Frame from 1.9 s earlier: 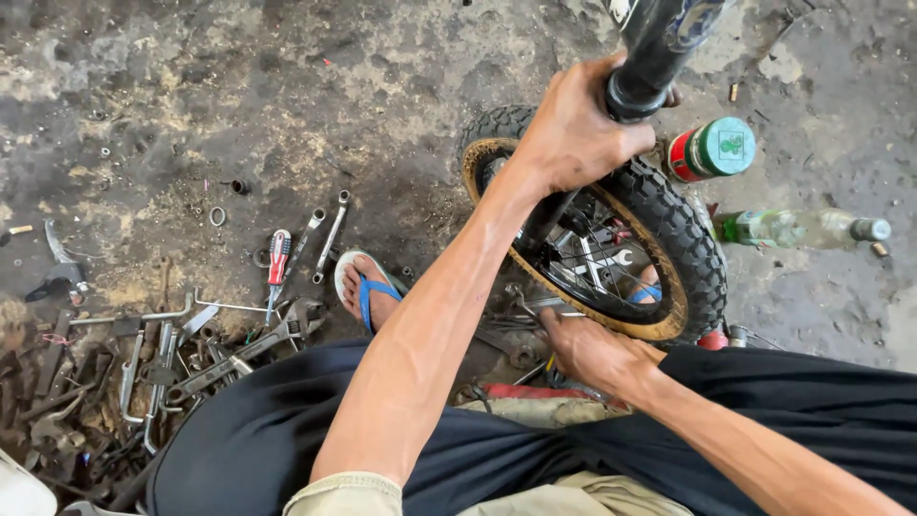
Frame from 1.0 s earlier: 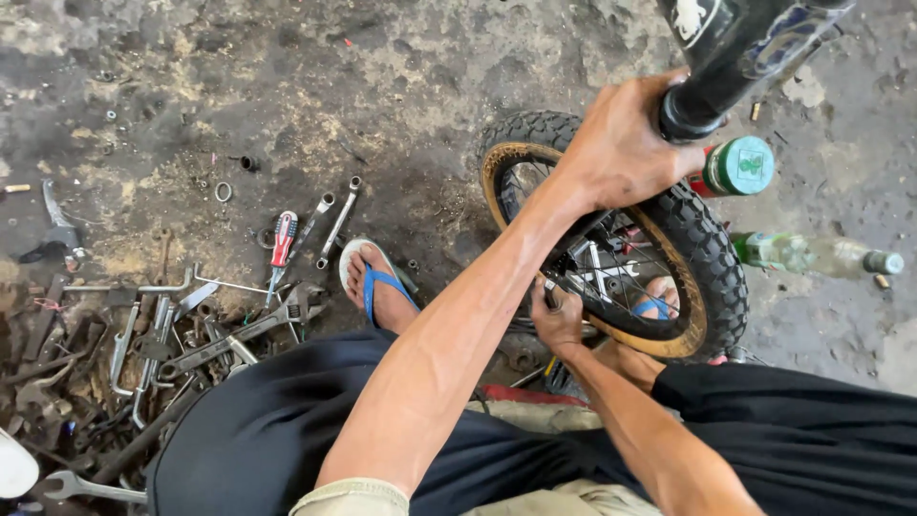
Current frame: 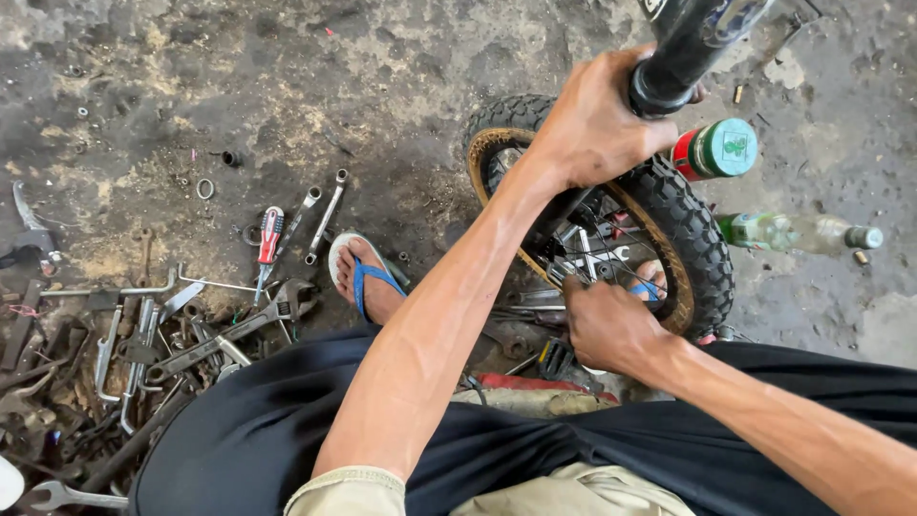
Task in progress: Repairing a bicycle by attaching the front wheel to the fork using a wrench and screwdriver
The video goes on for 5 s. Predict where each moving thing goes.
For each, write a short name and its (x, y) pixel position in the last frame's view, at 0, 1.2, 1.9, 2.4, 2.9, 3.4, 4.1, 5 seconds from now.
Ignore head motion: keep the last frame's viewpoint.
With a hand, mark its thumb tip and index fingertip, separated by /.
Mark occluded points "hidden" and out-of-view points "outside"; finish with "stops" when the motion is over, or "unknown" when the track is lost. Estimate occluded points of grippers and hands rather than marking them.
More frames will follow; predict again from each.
small black bicycle with knobby front wheel: (648, 115) (652, 116) (638, 120) (639, 111) (615, 123) (628, 117) (643, 119) (650, 106)
dark L-shaped socket wrench: (562, 274) (450, 189) (559, 309) (523, 228) (512, 282) (596, 325) (618, 317) (558, 277)
left hand: (666, 132)/(692, 101) (669, 137)/(668, 114) (666, 144)/(689, 103) (656, 146)/(656, 117) (638, 144)/(675, 82) (654, 144)/(660, 114) (661, 144)/(698, 97) (700, 134)/(687, 100)
right hand: (582, 307)/(581, 305) (478, 198)/(467, 189) (566, 329)/(557, 331) (532, 228)/(522, 232) (505, 288)/(511, 282) (621, 342)/(605, 346) (611, 287)/(595, 300) (584, 333)/(589, 334)

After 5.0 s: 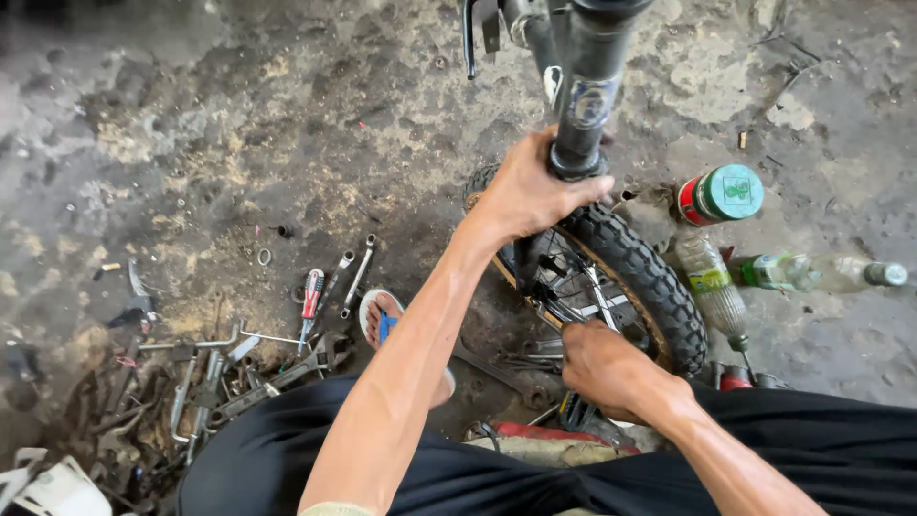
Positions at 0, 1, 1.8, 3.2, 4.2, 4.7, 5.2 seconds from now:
small black bicycle with knobby front wheel: (573, 169) (601, 137) (620, 137) (613, 181) (629, 145) (608, 143) (587, 159)
dark L-shaped socket wrench: (555, 318) (537, 317) (542, 322) (560, 326) (574, 331) (564, 349) (549, 357)
left hand: (613, 189)/(607, 161) (604, 142)/(572, 169) (639, 146)/(612, 138) (701, 81)/outside (644, 145)/(614, 130) (624, 142)/(591, 126) (612, 149)/(576, 139)
right hand: (581, 371)/(588, 373) (549, 370)/(544, 353) (531, 333)/(543, 327) (554, 344)/(584, 368) (572, 344)/(592, 364) (554, 357)/(569, 366) (539, 361)/(559, 375)

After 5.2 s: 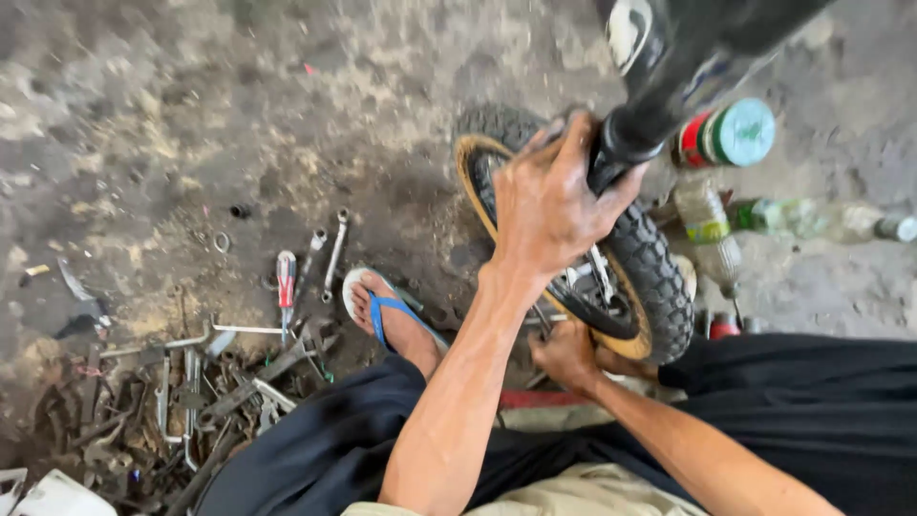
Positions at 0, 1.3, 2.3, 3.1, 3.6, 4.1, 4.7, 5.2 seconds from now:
small black bicycle with knobby front wheel: (610, 158) (556, 136) (472, 152) (512, 147) (502, 146) (490, 143) (504, 143) (536, 141)
dark L-shaped socket wrench: (542, 320) (694, 333) (593, 204) (620, 266) (585, 225) (590, 302) (651, 265) (643, 343)
left hand: (645, 146)/(597, 130) (594, 152)/(566, 135) (508, 179)/(492, 156) (536, 160)/(518, 146) (535, 158)/(523, 143) (531, 146)/(518, 132) (546, 154)/(528, 149) (584, 151)/(558, 146)
right hand: (532, 325)/(552, 337) (595, 326)/(586, 290) (540, 247)/(546, 236) (610, 301)/(603, 288) (542, 235)/(541, 222) (618, 293)/(594, 307) (676, 189)/(599, 190) (606, 287)/(613, 284)

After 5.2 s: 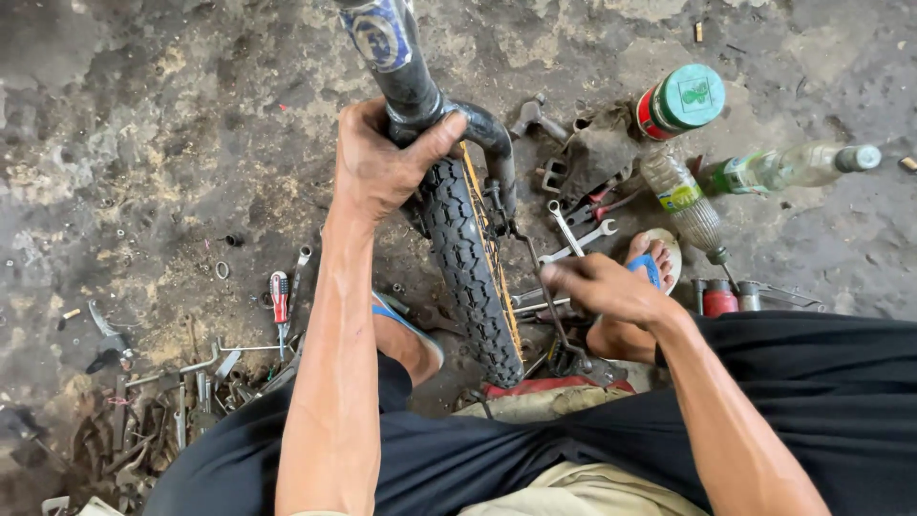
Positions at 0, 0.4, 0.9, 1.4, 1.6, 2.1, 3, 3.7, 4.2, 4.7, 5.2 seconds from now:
dark L-shaped socket wrench: (547, 294) (522, 187) (561, 322) (561, 322) (561, 322) (561, 322) (561, 322) hidden hidden hidden hidden
silver combination wrench: (567, 232) (565, 232) (564, 232) (563, 273) (559, 263) (535, 267) (511, 242) (518, 257) stops
left hand: (464, 123)/(452, 126) (450, 138)/(436, 136) (455, 135)/(442, 140) (467, 123)/(454, 132) (467, 121)/(454, 129) (470, 125)/(455, 138) (462, 129)/(451, 142) (470, 131)/(457, 140) (473, 128)/(457, 135) (464, 128)/(449, 136) (454, 127)/(442, 134)
right hand: (556, 266)/(579, 269) (513, 206)/(510, 190) (570, 265)/(586, 247) (563, 274)/(545, 261) (541, 293)/(530, 287) (533, 287)/(541, 285) (501, 257)/(507, 256) (512, 265)/(514, 287) (515, 276)/(518, 270) (505, 261)/(501, 254) (502, 260)/(499, 252)

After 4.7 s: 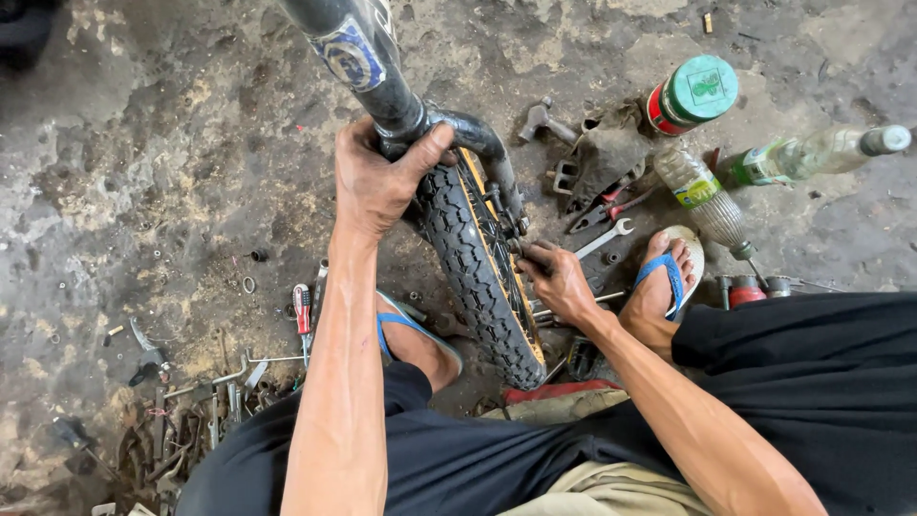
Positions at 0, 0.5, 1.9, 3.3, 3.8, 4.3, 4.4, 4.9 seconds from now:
small black bicycle with knobby front wheel: (411, 129) (408, 128) (416, 128) (421, 133) (404, 134) (437, 120) (441, 119) (428, 123)
silver combination wrench: (521, 251) (522, 255) (580, 258) (537, 220) (454, 214) (474, 222) (478, 221) (477, 206)
left hand: (459, 132)/(446, 141) (449, 131)/(439, 139) (452, 126)/(424, 147) (399, 171)/(393, 170) (385, 181)/(409, 187) (419, 179)/(434, 190) (420, 178)/(437, 189) (412, 174)/(426, 186)
right hand: (516, 263)/(512, 256) (512, 262)/(510, 254) (598, 291)/(573, 262) (485, 286)/(526, 269) (438, 266)/(471, 215) (469, 256)/(489, 208) (469, 255)/(491, 206) (463, 253)/(482, 204)

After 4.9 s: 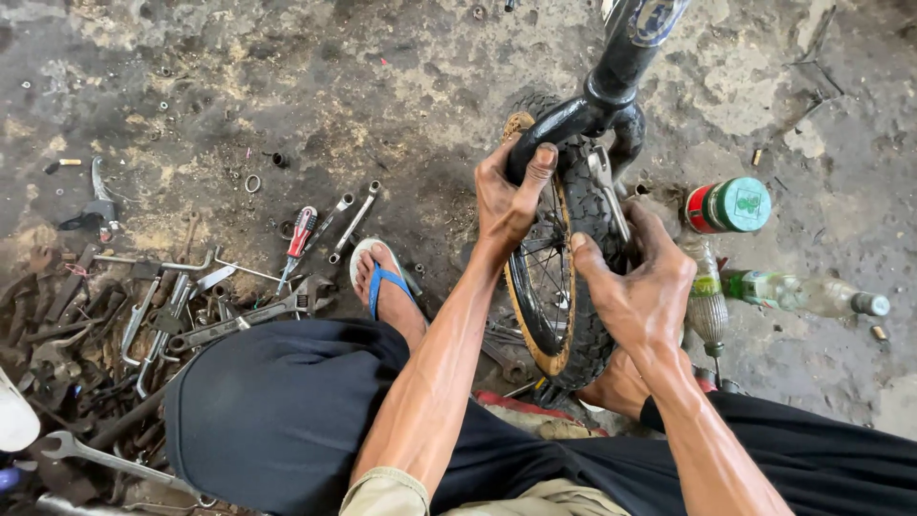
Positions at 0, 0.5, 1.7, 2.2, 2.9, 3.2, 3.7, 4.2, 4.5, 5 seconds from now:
small black bicycle with knobby front wheel: (602, 107) (589, 99) (505, 109) (522, 106) (551, 108) (554, 110) (579, 113) (563, 117) (552, 123) (559, 123)
dark L-shaped socket wrench: hidden hidden hidden hidden hidden hidden hidden (614, 251) (594, 160) (579, 311)
silver combination wrench: (612, 198) (649, 262) (555, 273) (624, 235) (635, 197) (687, 242) (567, 254) (581, 272) stops
left hand: (554, 145)/(545, 163) (610, 113)/(578, 64) (525, 125)/(495, 133) (538, 126)/(507, 132) (568, 133)/(538, 132) (569, 141)/(543, 128) (608, 134)/(579, 125) (595, 133)/(569, 134) (580, 138)/(556, 137) (582, 143)/(558, 138)
right hand: (580, 232)/(611, 199) (633, 288)/(630, 259) (559, 292)/(555, 278) (620, 236)/(598, 234) (616, 203)/(624, 182) (659, 240)/(661, 225) (555, 263)/(563, 222) (670, 262)/(604, 253) (595, 139)/(597, 142) (588, 302)/(593, 343)

